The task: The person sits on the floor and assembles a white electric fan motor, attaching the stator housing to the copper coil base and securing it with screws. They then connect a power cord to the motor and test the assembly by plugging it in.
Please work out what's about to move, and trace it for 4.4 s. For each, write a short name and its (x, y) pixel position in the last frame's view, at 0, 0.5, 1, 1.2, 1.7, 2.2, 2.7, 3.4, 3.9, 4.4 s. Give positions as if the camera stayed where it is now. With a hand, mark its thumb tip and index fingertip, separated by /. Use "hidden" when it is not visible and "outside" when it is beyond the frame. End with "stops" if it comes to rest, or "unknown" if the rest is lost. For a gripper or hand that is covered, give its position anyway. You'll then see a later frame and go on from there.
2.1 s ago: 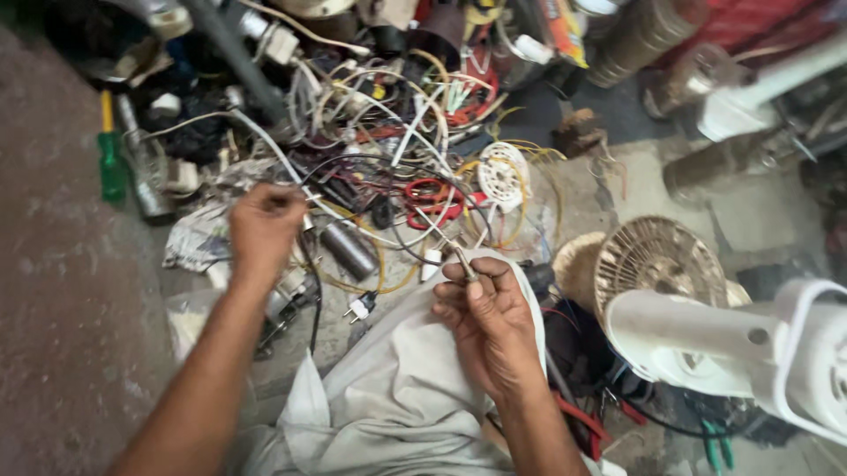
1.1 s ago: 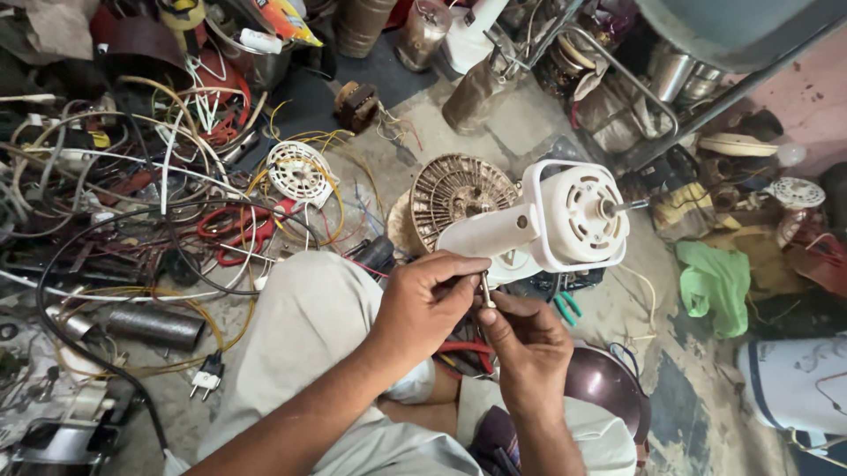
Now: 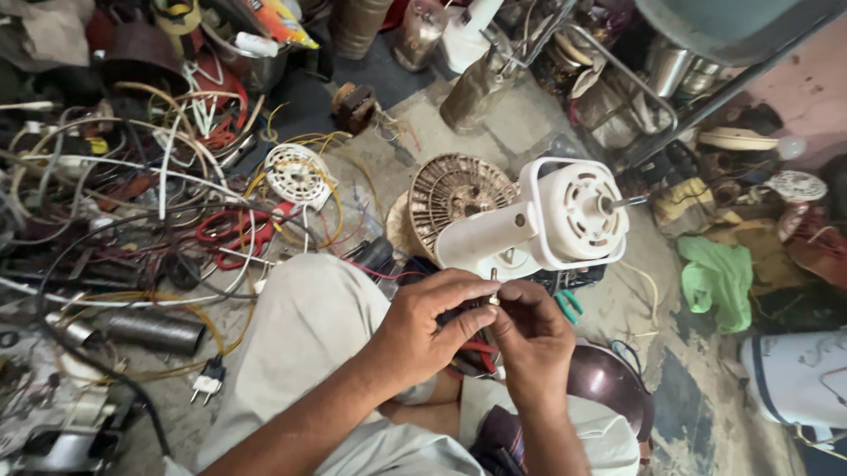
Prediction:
white fan motor with frame and stand: (551, 221) (551, 221) (551, 221) (551, 221) (551, 221) (551, 221) (562, 215) (584, 214) (586, 217) (570, 221)
small metal bolt: (494, 288) (503, 239) (514, 230) (517, 287) (498, 300) (517, 221) (519, 217) (521, 209) (515, 213) (522, 218)
left hand: (489, 317)/(491, 285) (500, 243)/(508, 235) (501, 230)/(513, 225) (496, 282)/(512, 279) (487, 302)/(492, 289) (506, 231)/(506, 218) (519, 225)/(514, 214) (519, 216)/(518, 207) (546, 245)/(523, 183) (530, 243)/(538, 191)
right hand: (492, 310)/(504, 293) (531, 290)/(546, 272) (608, 294)/(620, 282) (531, 310)/(546, 280) (515, 313)/(517, 298) (616, 280)/(618, 273) (630, 258)/(631, 251) (623, 258)/(626, 252) (644, 233)/(643, 232) (604, 208)/(603, 207)

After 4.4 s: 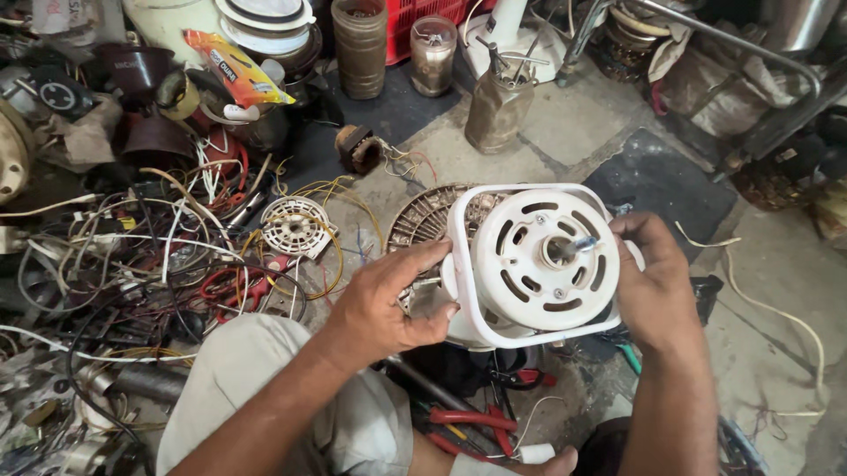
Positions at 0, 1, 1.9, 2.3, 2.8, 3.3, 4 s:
left hand: (450, 311)/(443, 244) (448, 311)/(469, 249) (421, 276)/(424, 271) (465, 296)/(444, 227) (463, 283)/(450, 223) (456, 293)/(438, 243) (452, 282)/(429, 259)
right hand: (608, 236)/(609, 233) (620, 218)/(617, 216) (616, 206)/(611, 207) (646, 213)/(646, 211) (493, 353)/(493, 326) (502, 347)/(490, 313) (505, 338)/(495, 307)

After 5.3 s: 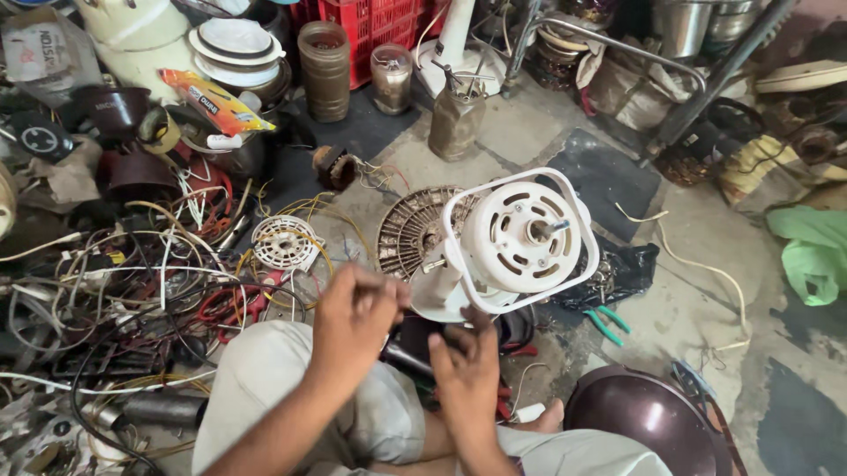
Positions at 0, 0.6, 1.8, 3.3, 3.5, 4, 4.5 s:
white fan motor with frame and stand: (508, 246) (517, 248) (486, 205) (479, 204) (480, 204) (479, 205) (495, 208)
small metal bolt: (433, 264) hidden hidden hidden hidden (540, 266) (555, 273)
left hand: (396, 287)/(389, 288) (465, 269)/(464, 251) (528, 296)/(517, 282) (533, 310)/(525, 296) (528, 316)/(523, 301) (541, 307)/(535, 300) (537, 311)/(529, 298)
right hand: (436, 340)/(467, 308) (530, 310)/(527, 296) (561, 285)/(559, 278) (564, 264)/(553, 268) (576, 252)/(548, 278) (553, 264)/(552, 248) (551, 283)/(560, 274)

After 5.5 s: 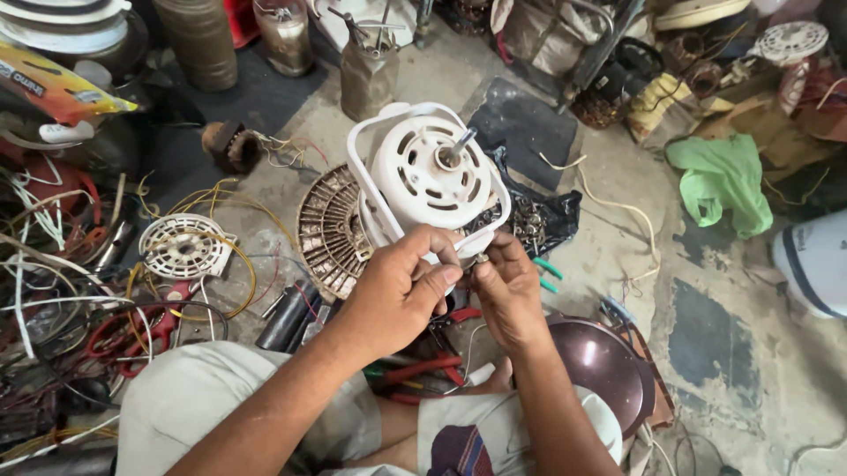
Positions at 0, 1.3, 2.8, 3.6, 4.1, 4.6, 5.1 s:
white fan motor with frame and stand: (426, 182) (429, 197) (434, 197) (417, 221) (414, 251) (396, 259) (393, 250)
small metal bolt: (479, 259) (469, 274) hidden hidden hidden hidden hidden
left hand: (454, 273)/(457, 261) (450, 285)/(445, 274) (433, 258)/(421, 252) (419, 296)/(412, 289) (428, 338)/(422, 318) (430, 352)/(430, 318) (433, 355)/(430, 319)
right hand: (485, 266)/(488, 232) (472, 276)/(484, 287) (471, 277)/(470, 248) (458, 317)/(461, 285) (455, 358)/(449, 306) (446, 370)/(440, 322) (442, 354)/(439, 313)

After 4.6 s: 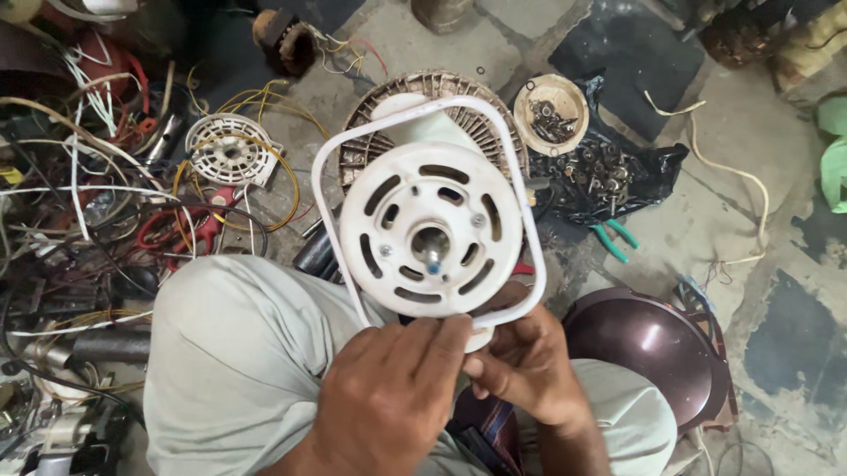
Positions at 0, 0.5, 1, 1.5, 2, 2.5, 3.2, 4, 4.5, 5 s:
white fan motor with frame and stand: (429, 222) (426, 210) (424, 212) (419, 213) (418, 216) (410, 214) (412, 189) (462, 180) (476, 161) (474, 176)
large red-handled pliers: (447, 360) (447, 360) (447, 360) (447, 360) (447, 360) (447, 360) (447, 360) (447, 360) (447, 360) (420, 367)
left hand: (452, 354)/(458, 316) (456, 352)/(460, 310) (427, 370)/(453, 299) (431, 361)/(447, 305) (430, 358)/(449, 307) (427, 356)/(432, 312) (443, 331)/(442, 286) (493, 296)/(516, 268) (498, 262)/(516, 251) (507, 284)/(520, 254)
right hand: (471, 363)/(474, 300) (469, 346)/(475, 291) (460, 345)/(466, 299) (460, 350)/(462, 301) (458, 354)/(461, 304) (453, 350)/(454, 306) (463, 313)/(458, 275) (511, 298)/(523, 293) (466, 317)/(473, 312) (436, 354)/(439, 337)

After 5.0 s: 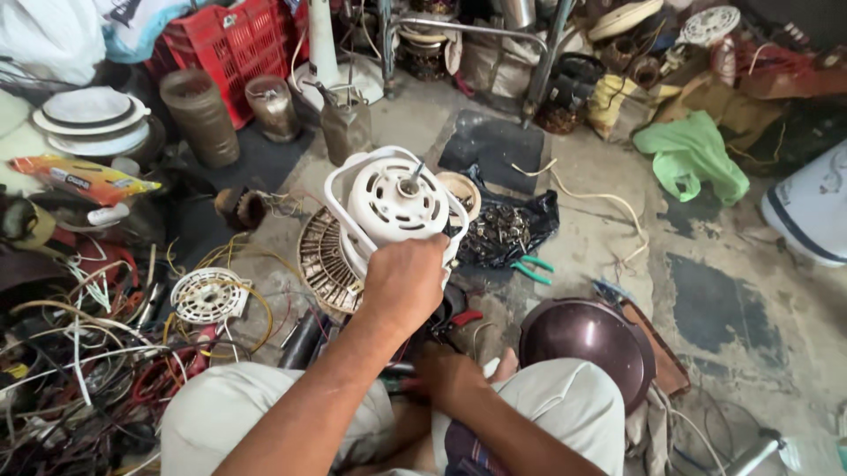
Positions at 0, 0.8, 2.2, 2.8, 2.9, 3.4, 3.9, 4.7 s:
white fan motor with frame and stand: (396, 212) (403, 214) (394, 212) (395, 211) (394, 210) (394, 211) (371, 204) (367, 208)
large red-handled pliers: (416, 385) (644, 367) (510, 341) (498, 333) (501, 322) (496, 315) (541, 376) (507, 334)
left hand: (440, 270)/(440, 249) (440, 276)/(446, 252) (431, 283)/(440, 262) (430, 279)/(441, 246) (431, 278)/(440, 246) (428, 272)/(441, 247) (413, 249)/(413, 239) (390, 262)/(404, 238)
right hand: (430, 385)/(428, 371) (620, 406)/(611, 345) (541, 392)/(485, 337) (526, 392)/(492, 329) (530, 383)/(504, 321) (527, 372)/(508, 314) (566, 452)/(518, 382) (517, 395)/(491, 342)

